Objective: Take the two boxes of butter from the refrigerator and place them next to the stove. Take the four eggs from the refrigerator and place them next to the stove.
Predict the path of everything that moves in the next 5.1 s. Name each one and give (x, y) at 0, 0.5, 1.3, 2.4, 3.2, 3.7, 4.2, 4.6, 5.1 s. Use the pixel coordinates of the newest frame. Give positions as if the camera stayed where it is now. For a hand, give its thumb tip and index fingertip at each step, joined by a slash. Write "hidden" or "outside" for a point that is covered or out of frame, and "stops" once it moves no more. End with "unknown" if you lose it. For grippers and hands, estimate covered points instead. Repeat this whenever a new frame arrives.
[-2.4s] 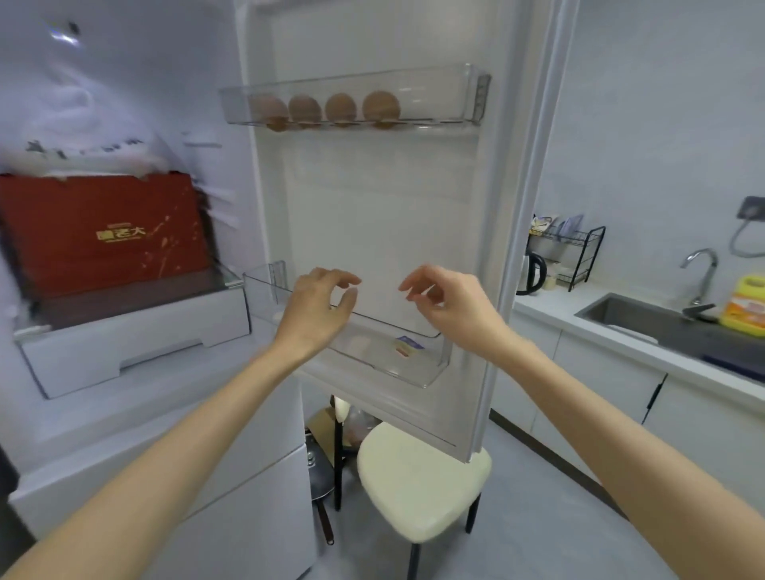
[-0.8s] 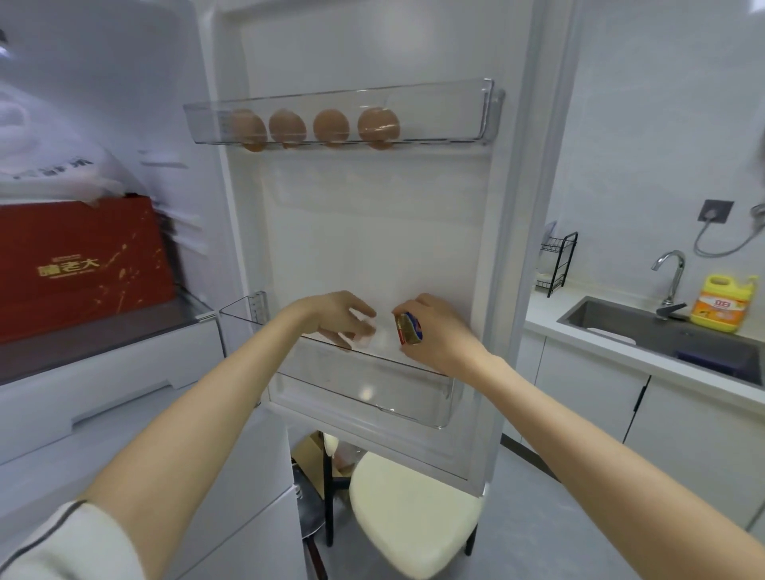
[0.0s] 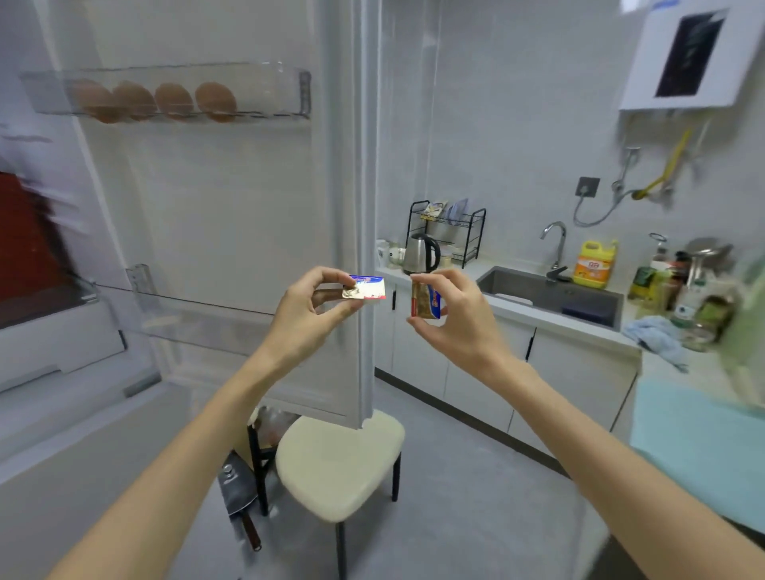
small butter box: (426, 300) (650, 398) hidden hidden hidden hidden hidden hidden hidden
small butter box: (365, 288) (571, 379) outside hidden hidden hidden hidden hidden hidden
left hand: (360, 300)/(352, 284) (570, 388)/(562, 372) outside unknown
right hand: (408, 318)/(414, 277) (612, 407)/(624, 363) outside unknown

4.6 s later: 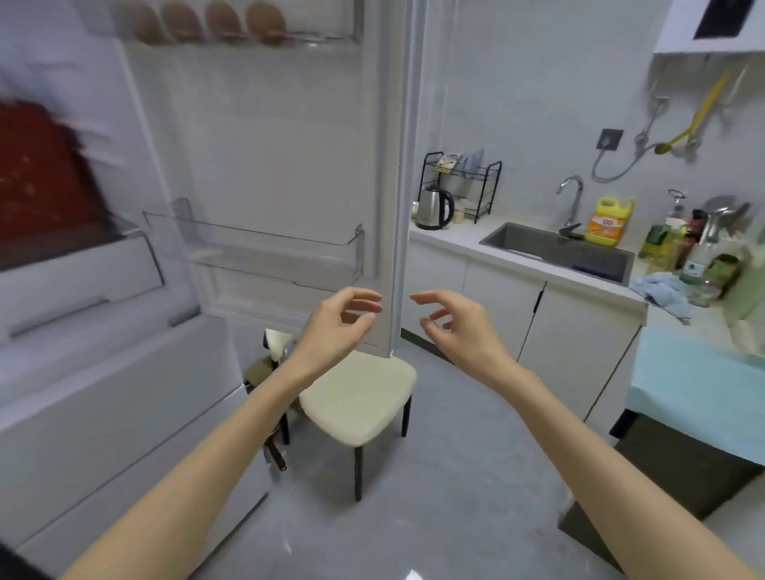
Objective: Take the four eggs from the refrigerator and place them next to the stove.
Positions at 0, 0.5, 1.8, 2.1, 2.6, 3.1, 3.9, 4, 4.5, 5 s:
brown egg: (265, 23) (265, 23) (247, 7) outside outside outside hidden hidden hidden hidden
brown egg: (224, 22) (224, 22) (197, 3) outside outside outside hidden hidden hidden hidden
left hand: (372, 314)/(383, 299) (289, 144)/(298, 125) (220, 33)/(238, 27) (230, 22)/(242, 5) outside outside unknown
right hand: (422, 319)/(411, 295) (352, 150)/(332, 120) (245, 24)/(260, 25) (245, 4)/(266, 14) outside outside unknown

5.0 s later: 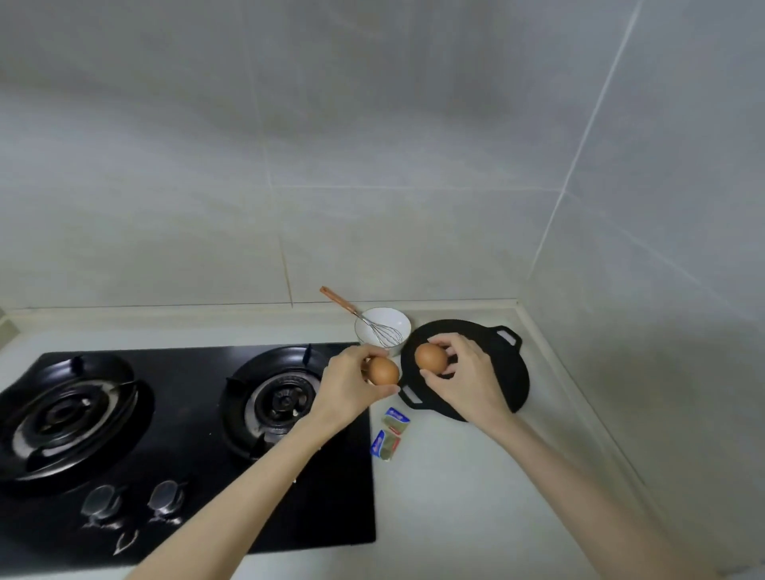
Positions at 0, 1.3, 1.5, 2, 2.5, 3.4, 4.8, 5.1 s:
brown egg: (430, 358) (393, 371) stops
brown egg: (381, 371) (384, 393) stops
left hand: (400, 393)/(390, 358) (390, 391)/(383, 382) (392, 392)/(383, 383) (392, 373)/(380, 357) (286, 402)/(278, 382) unknown
right hand: (422, 375)/(428, 345) (390, 378)/(396, 362) (389, 377)/(394, 362) (399, 359)/(396, 351) (307, 375)/(297, 367) unknown

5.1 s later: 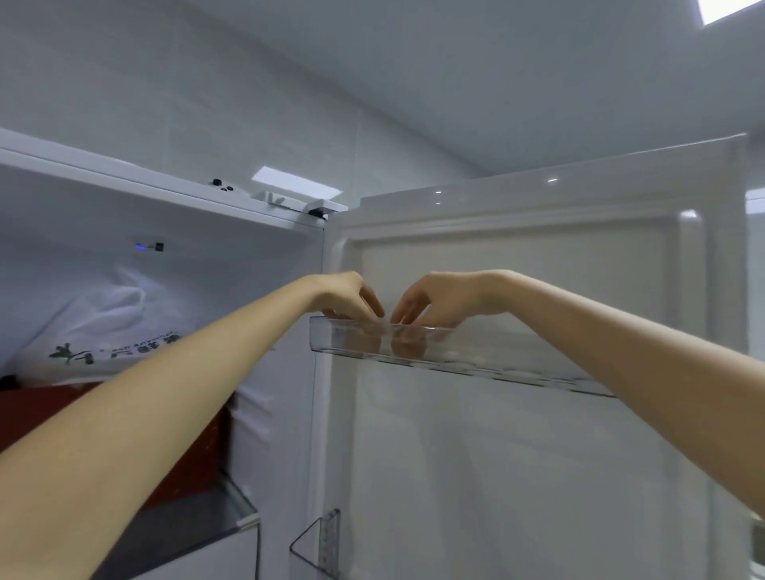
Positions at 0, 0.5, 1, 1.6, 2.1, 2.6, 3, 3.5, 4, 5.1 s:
brown egg: (409, 342) (411, 341) (495, 256) outside hidden hidden hidden hidden hidden hidden
brown egg: (363, 338) (363, 337) (437, 276) outside hidden hidden hidden hidden hidden hidden
left hand: (382, 324)/(384, 316) (373, 339)/(367, 335) (458, 291)/(439, 261) outside unknown
right hand: (402, 331)/(389, 322) (405, 358)/(398, 344) (482, 276)/(480, 239) outside unknown

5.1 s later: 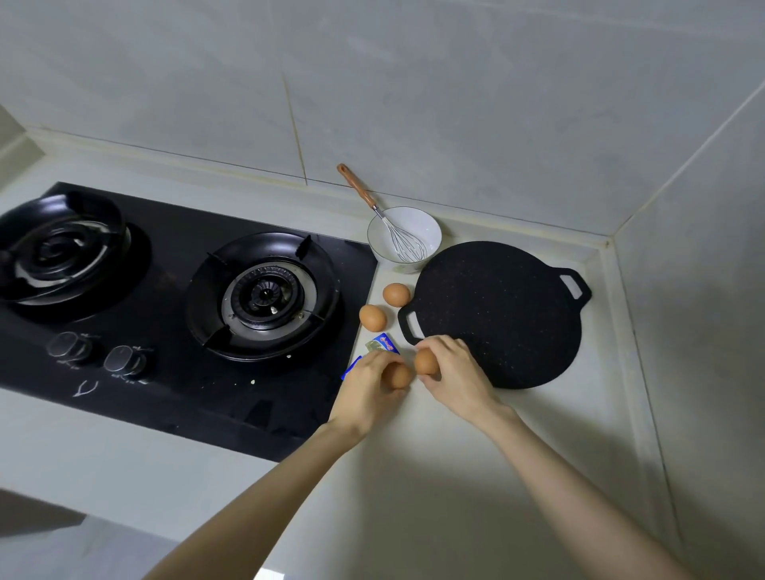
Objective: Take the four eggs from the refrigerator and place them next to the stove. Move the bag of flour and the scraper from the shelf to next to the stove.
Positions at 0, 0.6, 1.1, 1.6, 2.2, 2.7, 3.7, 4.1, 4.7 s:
brown egg: (426, 361) (438, 384) (438, 384) (438, 384) hidden hidden hidden hidden hidden
brown egg: (398, 374) (405, 391) (405, 391) (405, 391) hidden hidden hidden hidden hidden
left hand: (400, 391)/(404, 368) (378, 382)/(374, 360) (197, 437)/(197, 401) outside unknown
right hand: (422, 373)/(417, 345) (396, 344)/(386, 321) (264, 390)/(246, 359) outside unknown

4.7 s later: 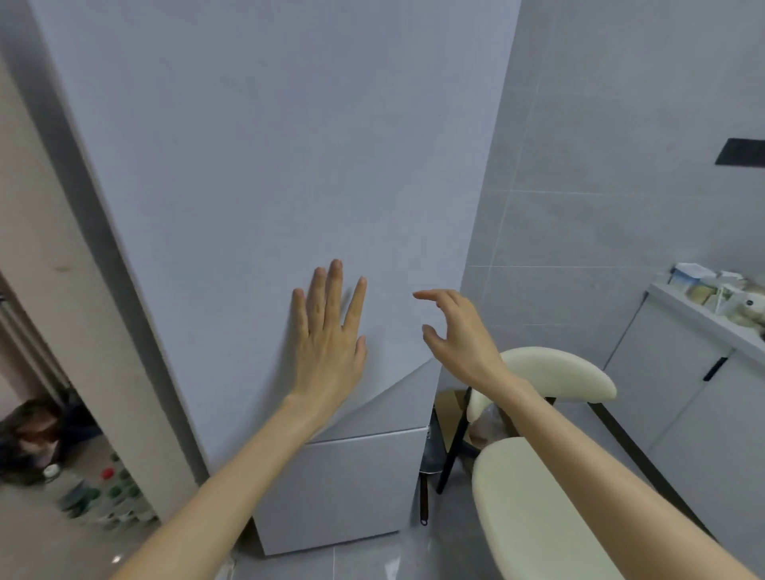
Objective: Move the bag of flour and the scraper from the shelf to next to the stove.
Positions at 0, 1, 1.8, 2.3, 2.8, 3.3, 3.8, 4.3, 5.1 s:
white refrigerator door: (293, 155) (317, 134) (366, 165) (366, 165) hidden hidden hidden hidden hidden
left hand: (358, 337)/(356, 276) (316, 279)/(306, 240) (504, 313)/(515, 289) outside outside outside outside outside outside
right hand: (426, 324)/(417, 291) (384, 271)/(368, 245) (580, 363)/(577, 331) outside outside outside outside outside outside

